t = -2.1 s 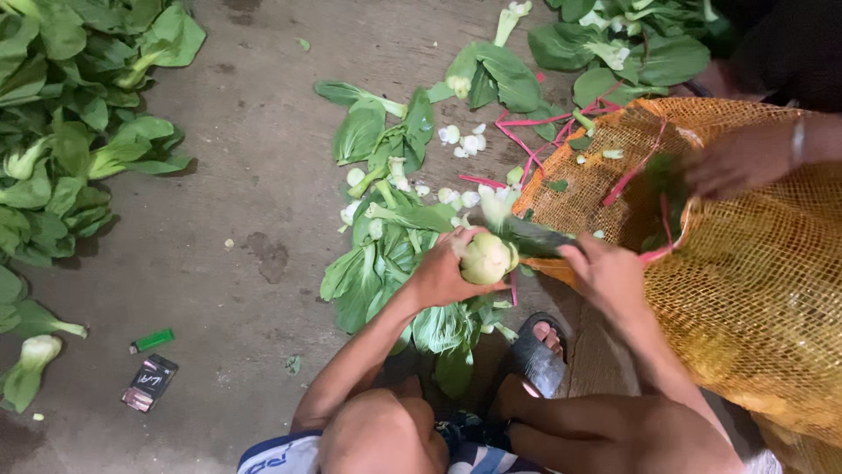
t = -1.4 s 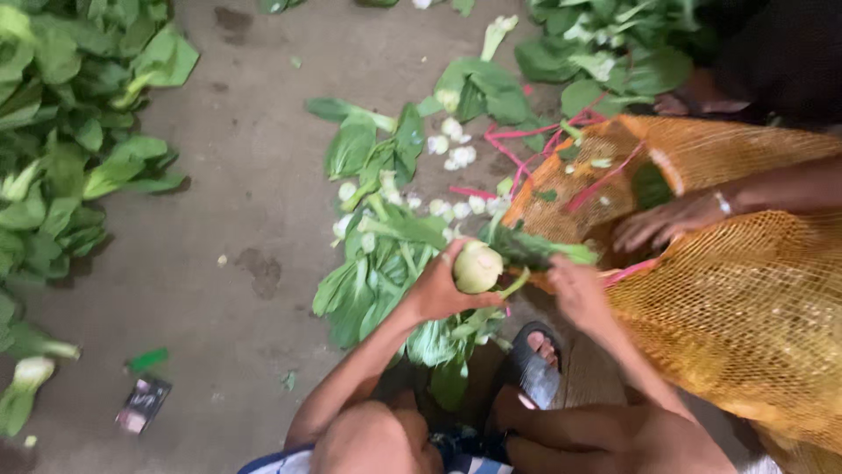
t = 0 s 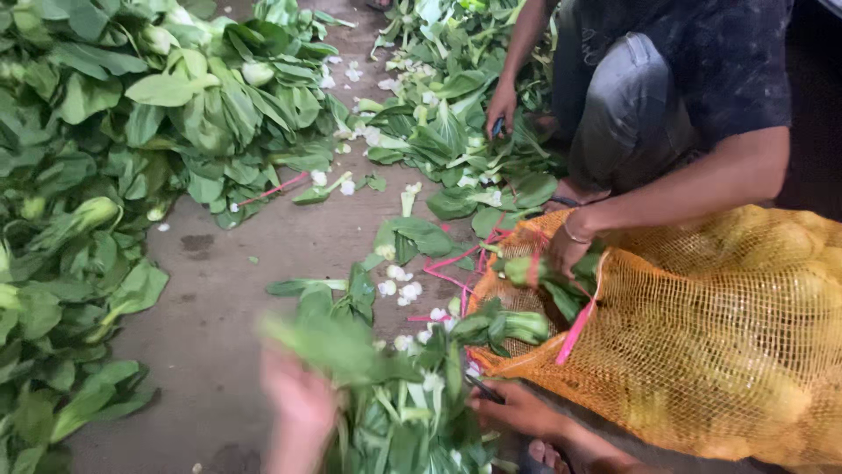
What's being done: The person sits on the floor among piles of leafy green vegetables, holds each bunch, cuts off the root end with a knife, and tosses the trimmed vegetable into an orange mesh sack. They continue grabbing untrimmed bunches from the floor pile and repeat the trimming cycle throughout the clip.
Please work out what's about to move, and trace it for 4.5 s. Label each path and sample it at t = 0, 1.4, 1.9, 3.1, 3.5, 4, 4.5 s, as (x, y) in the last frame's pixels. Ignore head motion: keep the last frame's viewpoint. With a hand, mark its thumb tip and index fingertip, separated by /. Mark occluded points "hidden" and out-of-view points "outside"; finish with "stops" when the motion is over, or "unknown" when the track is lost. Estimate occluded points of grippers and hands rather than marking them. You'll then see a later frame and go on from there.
black-handled knife: (484, 390) outside outside outside outside (803, 460) (784, 447)
orange mesh sack: (691, 329) (727, 361) (748, 382) (718, 355) (703, 344) (686, 335) (681, 335)
left hand: (269, 353)/(287, 329) (617, 380)/(618, 359) (625, 408)/(629, 392) (611, 383)/(616, 370) (565, 353)/(570, 340) (562, 356)/(561, 359) (574, 343)/(572, 347)
right hand: (475, 406)/(472, 405) outside outside outside outside (783, 454)/(732, 460) (752, 455)/(706, 459)

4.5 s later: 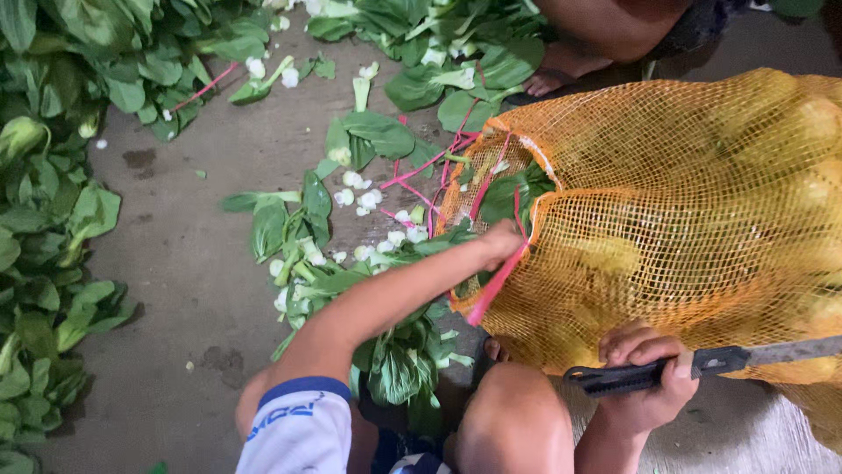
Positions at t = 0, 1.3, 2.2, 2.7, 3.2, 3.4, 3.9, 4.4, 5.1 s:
black-handled knife: (717, 361) (464, 225) (472, 231) (470, 311) (457, 382) (424, 349) (384, 308) (374, 314) (406, 307)
orange mesh sack: (658, 230) (514, 234) stops
small bok choy: hidden hidden hidden hidden hidden hidden (310, 293) (350, 307) (349, 316)
large broad-stemmed bok choy: hidden hidden (224, 239) (298, 247) stops
bunch of leafy bok choy: hidden (316, 256) (199, 242) (229, 239) (268, 214) (237, 212) stops
left hand: (541, 240)/(539, 244) (257, 351)/(257, 332) (176, 222)/(152, 226) (222, 235)/(211, 206) (265, 172)/(253, 174) (300, 203)/(287, 192) (327, 304)/(296, 275) (363, 331)/(342, 297) (353, 330)/(350, 302)
right hand: (679, 368)/(634, 367) (440, 250)/(443, 266) (460, 257)/(467, 272) (463, 330)/(471, 346) (455, 390)/(448, 395) (423, 369)/(420, 374) (378, 316)/(377, 318) (375, 310)/(396, 308) (401, 303)/(410, 313)

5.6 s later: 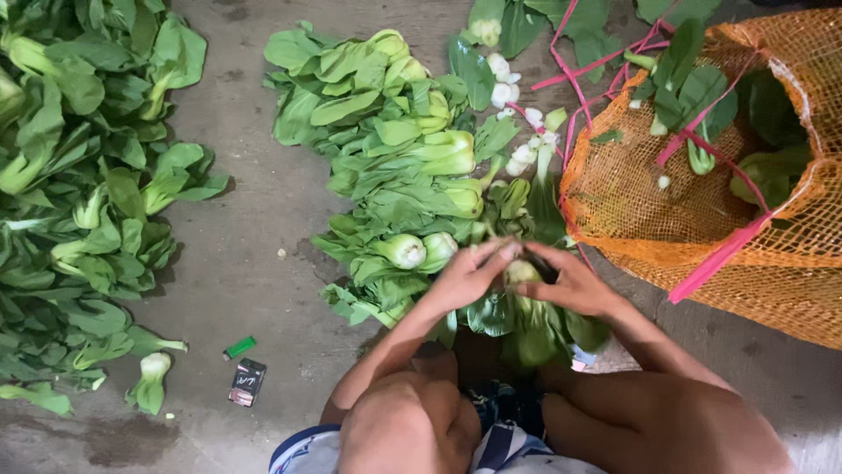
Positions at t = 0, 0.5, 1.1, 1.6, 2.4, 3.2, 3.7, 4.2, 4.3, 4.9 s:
black-handled knife: (583, 234) (602, 222) (561, 226) (513, 242) hidden (549, 240) (538, 257) (532, 256) stops
small bok choy: (525, 279) (586, 254) (565, 247) (531, 257) (634, 176) hidden hidden hidden hidden hidden
slender bok choy: (510, 199) (511, 196) (514, 215) (503, 222) (604, 159) hidden hidden hidden hidden hidden
bok choy with white base: (404, 252) (404, 252) (404, 252) (404, 252) (404, 252) (404, 252) (388, 234) (471, 247) (482, 247) (494, 246)
left hand: (507, 251)/(517, 242) (531, 225)/(517, 207) (526, 233)/(516, 196) (506, 251)/(496, 217) (486, 187)/(474, 169) (196, 219)/(180, 194) (402, 264)/(377, 220) (505, 292)/(486, 220) (517, 290)/(497, 223) (527, 282)/(500, 227)
right hand: (520, 291)/(513, 251) (568, 275)/(568, 239) (550, 263)/(563, 227) (522, 266)/(532, 225) (570, 184)/(565, 158) (538, 254)/(537, 231) (526, 270)/(520, 260) (554, 240)/(550, 259) (555, 240)/(551, 248) (549, 245)/(550, 247)

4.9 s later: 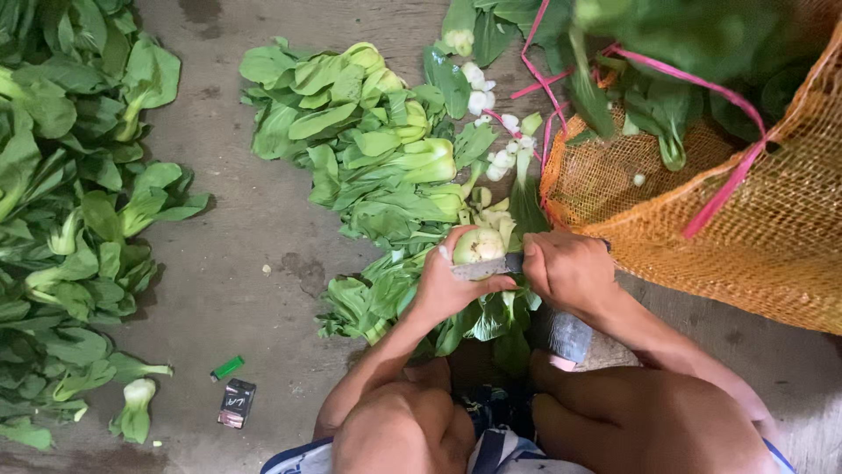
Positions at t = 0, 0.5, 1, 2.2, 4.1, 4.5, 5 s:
black-handled knife: (513, 263) (559, 216) (605, 199) (488, 268) (577, 158) (528, 233) (501, 232)
bok choy with white base: (478, 250) (482, 256) (575, 247) (503, 286) outside hidden hidden
pale green bok choy: hidden hidden (428, 262) (449, 246) (327, 55) hidden hidden
yellow-green bok choy: (358, 318) (358, 318) (358, 318) (358, 318) (358, 318) (358, 318) (376, 320)
left hand: (512, 284)/(483, 231) (513, 290)/(481, 222) (482, 247)/(491, 246) (476, 279)/(444, 219) (269, 31)/outside (400, 210)/(402, 173) (381, 347)/(383, 307)
right hand: (530, 247)/(532, 248) (567, 210)/(574, 225) (582, 277)/(570, 217) (503, 304)/(498, 247) (558, 179)/(557, 175) (519, 241)/(512, 231) (501, 256)/(492, 242)

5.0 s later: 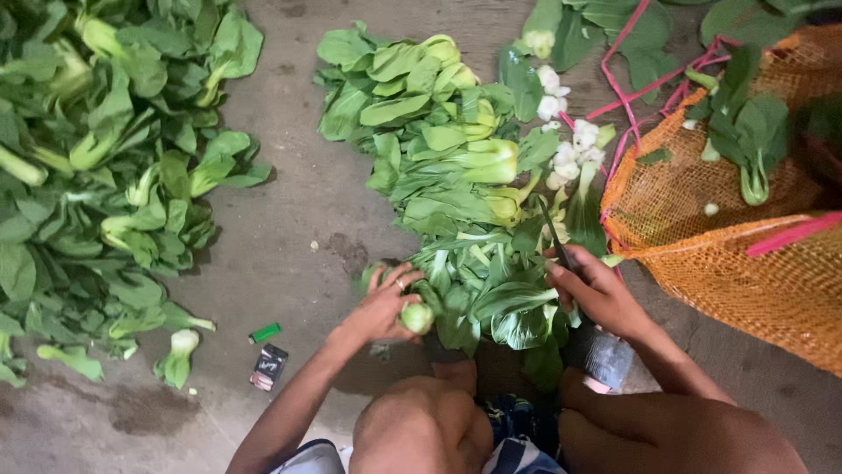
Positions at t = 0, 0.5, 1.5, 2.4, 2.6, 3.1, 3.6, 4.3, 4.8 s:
black-handled knife: (559, 250) (563, 272) (579, 277) (597, 248) (643, 232) (667, 235) (627, 271) (560, 297) (562, 297)
yellow-green bok choy: (416, 317) (514, 268) (544, 275) (579, 281) (608, 273) (638, 275) (599, 285) (572, 320) (571, 321)
plump bok choy: (500, 205) (500, 205) (500, 205) (500, 205) (500, 205) (499, 230) (497, 282) (521, 281) (523, 288)
left hand: (416, 344)/(422, 305) (542, 308)/(524, 247) (561, 309)/(541, 256) (567, 292)/(559, 246) (524, 237)/(514, 201) (484, 254)/(492, 208) (487, 328)/(502, 239) (526, 327)/(522, 262) (515, 336)/(520, 275)
right hand: (556, 274)/(547, 258) (581, 260)/(584, 266) (606, 261)/(606, 273) (580, 296)/(578, 249) (637, 276)/(595, 245) (652, 294)/(612, 246) (578, 316)/(589, 258) (561, 329)/(563, 271) (560, 331)/(561, 274)

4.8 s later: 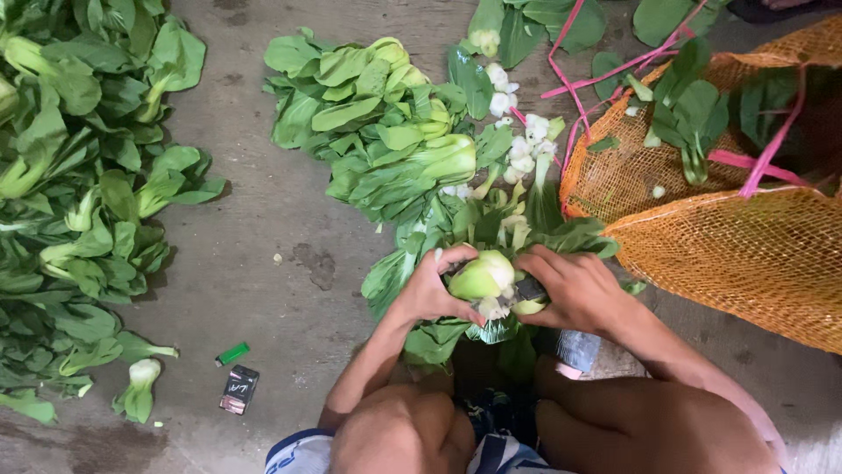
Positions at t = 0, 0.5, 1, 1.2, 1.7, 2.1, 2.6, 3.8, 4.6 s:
black-handled knife: (524, 284) (516, 255) (554, 253) (554, 247) (561, 211) (584, 178) (582, 158) (553, 236) (555, 226)
yellow-green bok choy: (530, 305) (526, 269) (540, 288) (543, 281) (550, 243) (576, 223) (557, 202) hidden hidden
plump bok choy: (483, 278) (484, 298) (494, 270) (494, 256) (485, 241) (519, 227) (507, 195) hidden hidden
large broad-stemmed bok choy: (447, 158) (447, 158) (447, 158) (447, 158) (447, 158) (447, 158) (447, 158) (447, 158) (455, 210)
left hand: (481, 326)/(482, 266) (478, 341)/(494, 282) (469, 285)/(488, 233) (473, 271)/(489, 226) (485, 262)/(489, 215) (483, 236)/(465, 178) (511, 238)/(482, 178) outside (463, 246)/(456, 183)
right hand: (524, 318)/(521, 261) (523, 282)/(528, 240) (549, 317)/(526, 256) (556, 308)/(529, 250) (550, 261)/(531, 213) (547, 221)/(533, 181) (562, 203)/(542, 171) (548, 217)/(536, 221) (535, 240)/(531, 237)

